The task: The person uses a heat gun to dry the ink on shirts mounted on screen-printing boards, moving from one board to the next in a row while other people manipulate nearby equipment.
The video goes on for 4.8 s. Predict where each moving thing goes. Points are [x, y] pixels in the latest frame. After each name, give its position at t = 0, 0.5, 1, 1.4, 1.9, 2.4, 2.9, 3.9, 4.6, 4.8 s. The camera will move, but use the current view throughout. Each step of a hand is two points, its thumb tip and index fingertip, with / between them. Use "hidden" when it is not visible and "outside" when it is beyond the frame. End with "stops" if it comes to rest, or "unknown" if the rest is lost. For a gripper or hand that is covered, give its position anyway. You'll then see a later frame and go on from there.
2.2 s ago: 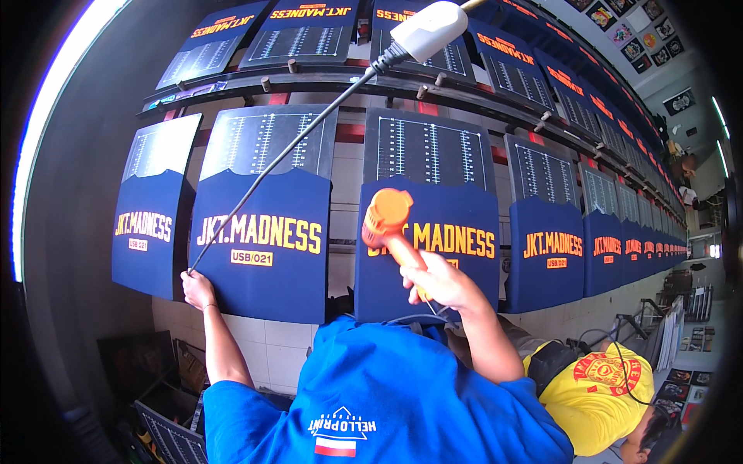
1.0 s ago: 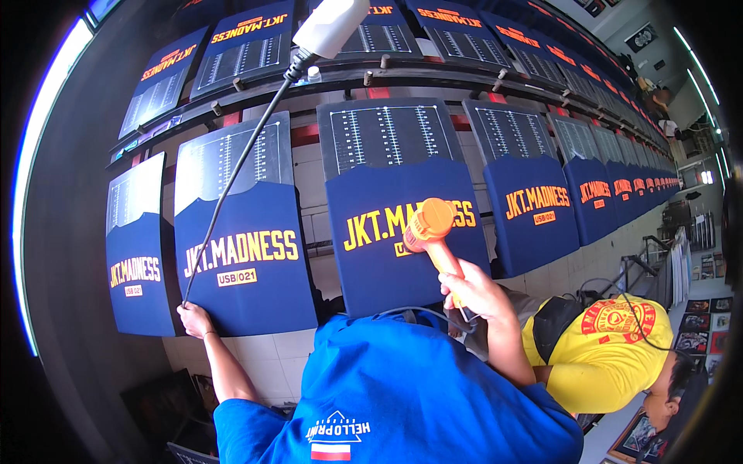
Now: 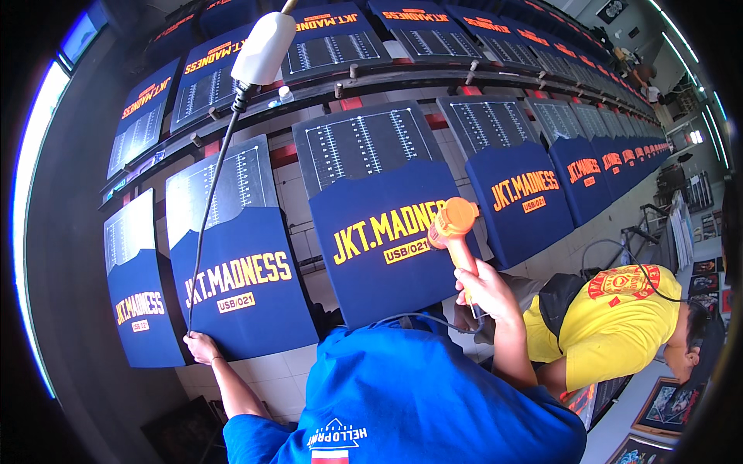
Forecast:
orange heat gun: [455, 231] [439, 226] [288, 257] [265, 248] [263, 249] [266, 259] [257, 274] [236, 269] [220, 250] [213, 251]
grey power cord with plug: [203, 226] [196, 233] [170, 405] [120, 395] [117, 327] [74, 375] [123, 299] [106, 285] [119, 252] [142, 236]
left hand: [189, 333]/[188, 336] [186, 347]/[187, 349] [116, 401]/[120, 405] [84, 384]/[88, 388] [129, 373]/[134, 377] [119, 395]/[125, 399] [136, 366]/[144, 370] [125, 355]/[126, 357] [127, 349]/[128, 352] [129, 348]/[132, 351]
right hand: [460, 272]/[457, 272] [442, 271]/[442, 272] [307, 304]/[314, 307] [268, 293]/[278, 299] [263, 292]/[272, 299] [266, 305]/[275, 310] [261, 320]/[271, 324] [241, 313]/[251, 315] [222, 293]/[233, 296] [217, 291]/[226, 294]

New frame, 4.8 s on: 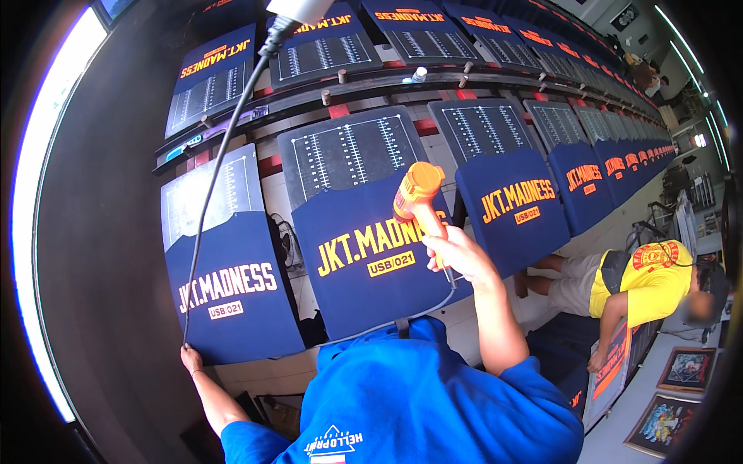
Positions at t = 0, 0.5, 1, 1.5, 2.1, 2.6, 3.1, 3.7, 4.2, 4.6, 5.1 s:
orange heat gun: [419, 200] [419, 234] [408, 209] [390, 230] [382, 227] [366, 220] [365, 247] [340, 227] [322, 233] [335, 259] [317, 262]
grey power cord with plug: [206, 206] [236, 203] [233, 193] [257, 195] [255, 191] [244, 192] [264, 206] [261, 193] [277, 201] [257, 198] [258, 201]
right hand: [426, 240]/[428, 245] [428, 277]/[431, 281] [414, 252]/[418, 256] [404, 271]/[409, 275] [394, 272]/[398, 273] [380, 264]/[384, 266] [384, 291]/[391, 292] [358, 267]/[363, 269] [345, 275]/[354, 277] [362, 300]/[369, 298] [344, 303]/[354, 300]

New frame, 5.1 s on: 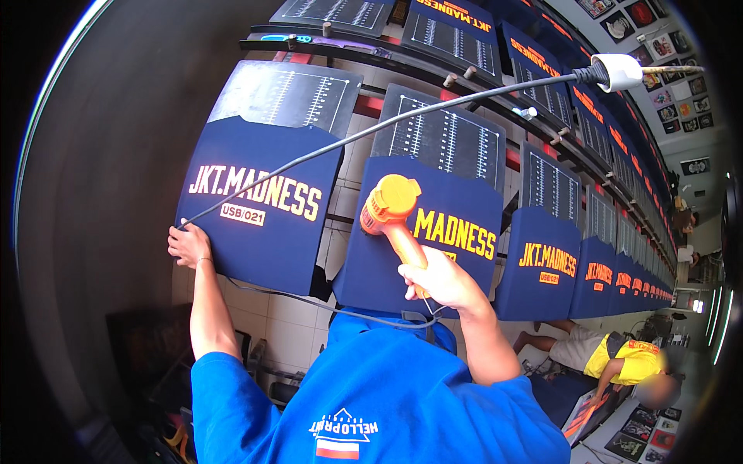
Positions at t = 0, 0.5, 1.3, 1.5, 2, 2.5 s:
orange heat gun: [392, 215] [409, 188] [452, 246] [449, 247] [467, 250] [487, 254]
grey power cord with plug: [329, 131] [329, 134] [301, 126] [307, 127] [307, 124] [300, 128]
right hand: [401, 269]/[407, 270] [409, 239]/[411, 240] [453, 294]/[454, 297] [451, 295]/[452, 298] [466, 297]/[465, 297] [480, 299]/[479, 298]

